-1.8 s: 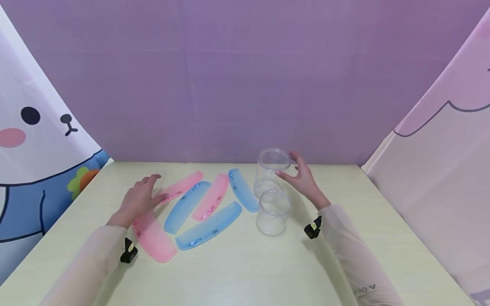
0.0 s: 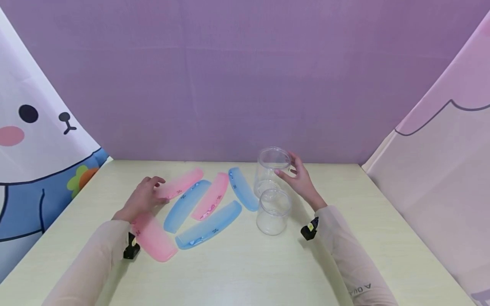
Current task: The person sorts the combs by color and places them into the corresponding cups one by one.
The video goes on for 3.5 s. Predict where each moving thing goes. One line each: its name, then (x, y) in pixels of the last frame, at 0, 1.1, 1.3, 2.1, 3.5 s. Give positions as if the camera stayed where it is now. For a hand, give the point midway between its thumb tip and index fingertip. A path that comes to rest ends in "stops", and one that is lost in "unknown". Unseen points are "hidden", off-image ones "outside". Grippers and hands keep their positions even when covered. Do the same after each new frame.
pink comb: (178, 185) (177, 184) (178, 183) (178, 172) (204, 151)
left hand: (164, 192) (159, 186) (159, 183) (165, 169) (195, 138)

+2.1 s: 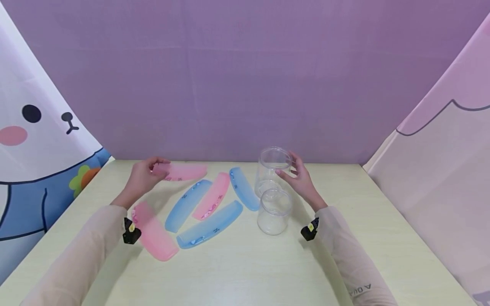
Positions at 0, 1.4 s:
pink comb: (179, 172) (205, 150)
left hand: (166, 169) (196, 138)

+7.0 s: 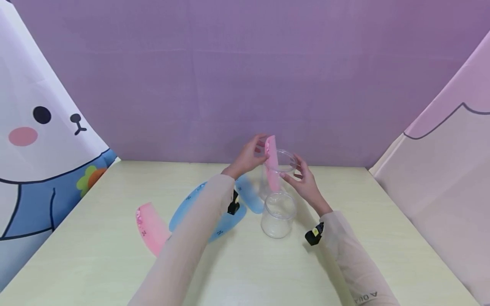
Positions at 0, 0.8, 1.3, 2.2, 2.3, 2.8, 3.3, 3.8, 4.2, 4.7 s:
pink comb: hidden (222, 199) (222, 199) (220, 199) (220, 199) (220, 199) (221, 199) (220, 196) (219, 193) (221, 188)
left hand: (267, 146) (247, 162) (234, 174) (227, 182) (227, 181) (227, 181) (228, 181) (226, 177) (223, 172) (224, 165)

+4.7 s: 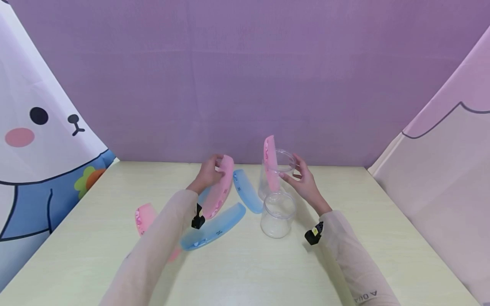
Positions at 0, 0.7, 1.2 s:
pink comb: (220, 188) (225, 168) (231, 149)
left hand: (222, 165) (222, 144) (224, 129)

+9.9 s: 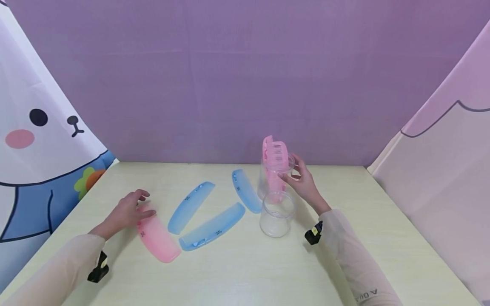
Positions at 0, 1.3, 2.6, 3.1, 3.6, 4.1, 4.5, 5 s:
pink comb: (155, 235) (156, 236) (152, 233) (155, 229) (156, 226) (158, 221) (156, 219) (154, 211)
left hand: (150, 205) (149, 211) (147, 202) (146, 198) (145, 193) (149, 188) (150, 185) (150, 177)

